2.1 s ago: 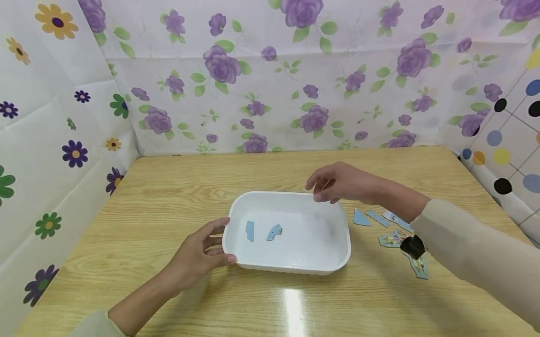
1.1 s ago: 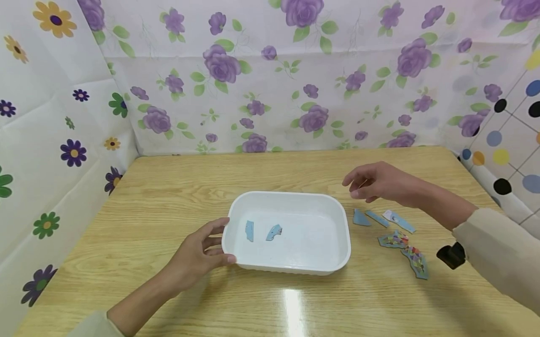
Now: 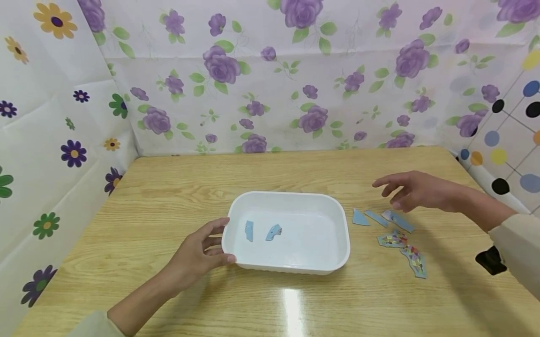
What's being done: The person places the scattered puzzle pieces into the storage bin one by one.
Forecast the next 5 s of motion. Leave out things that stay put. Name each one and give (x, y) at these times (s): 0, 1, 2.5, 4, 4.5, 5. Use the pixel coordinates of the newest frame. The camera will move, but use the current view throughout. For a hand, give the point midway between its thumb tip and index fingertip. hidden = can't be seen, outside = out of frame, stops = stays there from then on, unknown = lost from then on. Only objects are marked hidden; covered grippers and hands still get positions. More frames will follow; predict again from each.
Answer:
long light blue puzzle piece with pale pink tip: (398, 221) (398, 221) (399, 220) (396, 200) (391, 192) (380, 186)
right hand: (376, 196) (391, 215) (390, 218) (389, 199) (384, 191) (374, 185)

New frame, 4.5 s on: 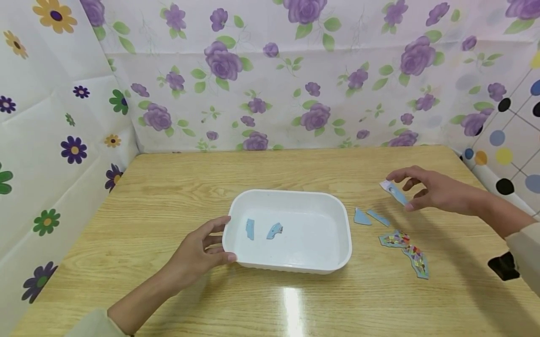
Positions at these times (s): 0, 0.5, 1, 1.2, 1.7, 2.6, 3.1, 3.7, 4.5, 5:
long light blue puzzle piece with pale pink tip: (394, 192) (384, 186) (364, 188) (357, 188) (330, 193) (305, 203) (299, 212) (290, 233) stops
right hand: (387, 191) (377, 185) (358, 186) (351, 187) (326, 193) (301, 204) (295, 213) (287, 221) (299, 202) (328, 193)

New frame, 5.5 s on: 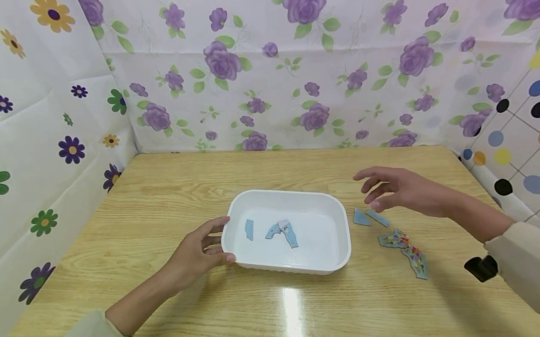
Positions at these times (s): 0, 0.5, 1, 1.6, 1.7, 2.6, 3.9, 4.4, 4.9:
blue puzzle piece with multicolored print: (416, 262) (416, 262) (416, 262) (416, 262) (416, 262) (417, 260) (419, 237) (411, 218) (402, 207)
right hand: (357, 192) (387, 206) (408, 215) (412, 236) (412, 240) (408, 258) (409, 233) (403, 215) (393, 204)

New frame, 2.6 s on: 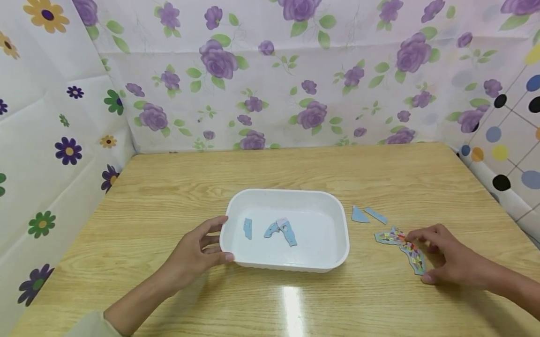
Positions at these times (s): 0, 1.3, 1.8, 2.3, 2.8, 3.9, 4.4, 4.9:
blue puzzle piece with multicolored print: (414, 257) (416, 234) (408, 215) (399, 204) (381, 197) (340, 193) (321, 199) (304, 213)
right hand: (406, 255) (407, 231) (401, 212) (391, 202) (374, 197) (335, 194) (316, 201) (300, 215)

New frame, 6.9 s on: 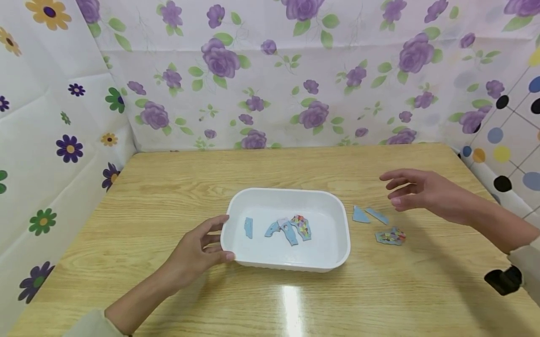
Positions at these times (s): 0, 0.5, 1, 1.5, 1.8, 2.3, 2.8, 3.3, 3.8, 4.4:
blue puzzle piece with multicolored print: (390, 237) (390, 237) (390, 237) (390, 237) (390, 237) (391, 239) (390, 239) (392, 240) (395, 227) (389, 206)
right hand: (379, 190) (392, 203) (397, 219) (392, 229) (390, 234) (388, 238) (386, 239) (388, 240) (390, 227) (385, 207)

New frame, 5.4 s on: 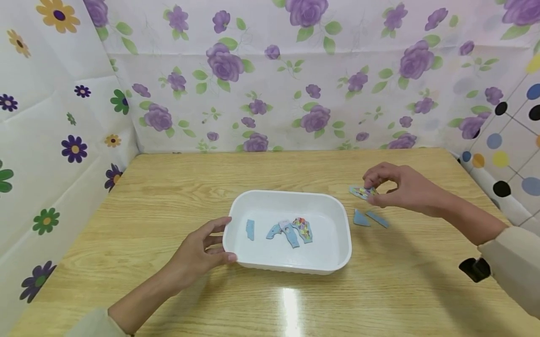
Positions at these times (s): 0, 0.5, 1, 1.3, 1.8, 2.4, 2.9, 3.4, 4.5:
blue puzzle piece with multicolored print: (364, 193) (341, 190) (310, 201) (296, 209) (275, 224) (254, 243) (260, 252) stops
right hand: (361, 193) (339, 190) (310, 201) (297, 209) (279, 221) (258, 238) (254, 232) (261, 220) (310, 192)

